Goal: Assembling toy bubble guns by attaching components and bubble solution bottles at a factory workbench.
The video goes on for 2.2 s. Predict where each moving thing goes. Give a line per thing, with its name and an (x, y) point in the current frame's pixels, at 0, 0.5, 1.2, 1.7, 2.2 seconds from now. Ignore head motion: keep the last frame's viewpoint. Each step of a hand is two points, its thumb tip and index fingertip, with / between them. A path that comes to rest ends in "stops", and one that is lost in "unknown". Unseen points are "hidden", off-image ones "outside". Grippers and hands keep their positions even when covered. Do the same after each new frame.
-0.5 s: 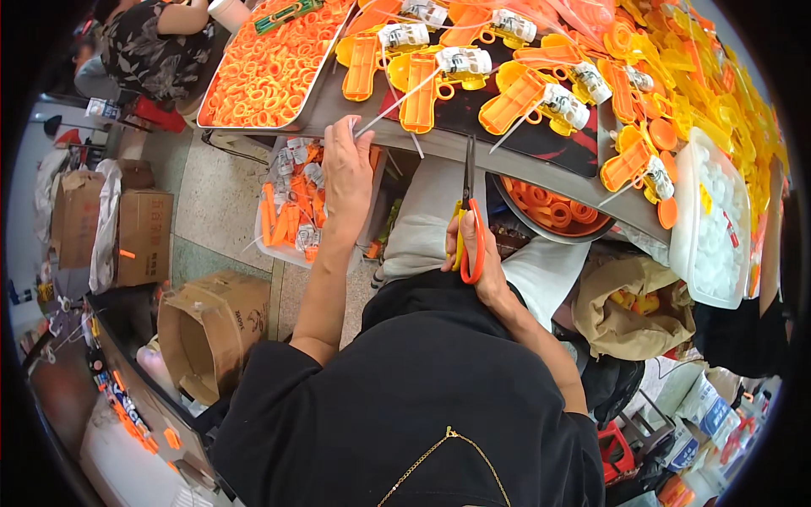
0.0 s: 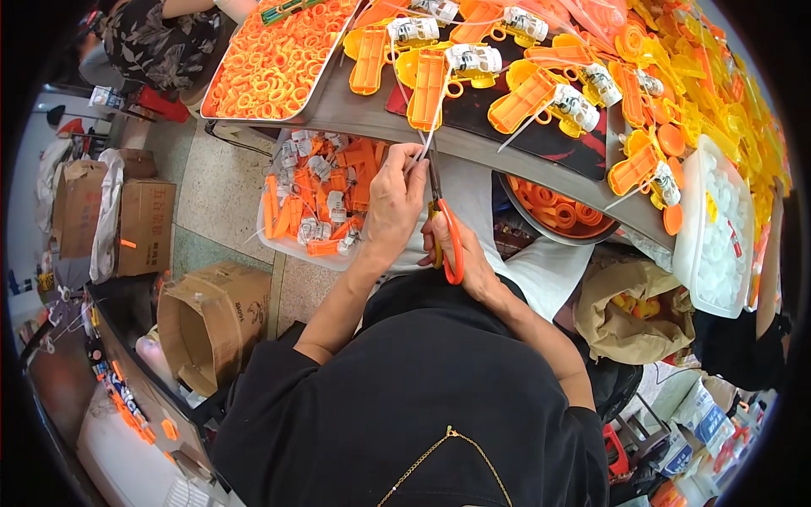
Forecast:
red and yellow handled scissors: (440, 215) (447, 214) (433, 177) (396, 169) (390, 174)
thin white plastic tube: (438, 112) (441, 111) (460, 113) stops
thin white plastic tube: (403, 95) (403, 95) (404, 78) (384, 81) (382, 83)
left hand: (423, 163)/(419, 158) (428, 163)/(426, 151) (418, 110)/(396, 101) (374, 118)/(367, 118) (368, 126)/(364, 125)
right hand: (439, 212)/(422, 234) (446, 210)/(433, 240) (431, 170)/(412, 201) (386, 164)/(386, 196) (379, 160)/(381, 191)

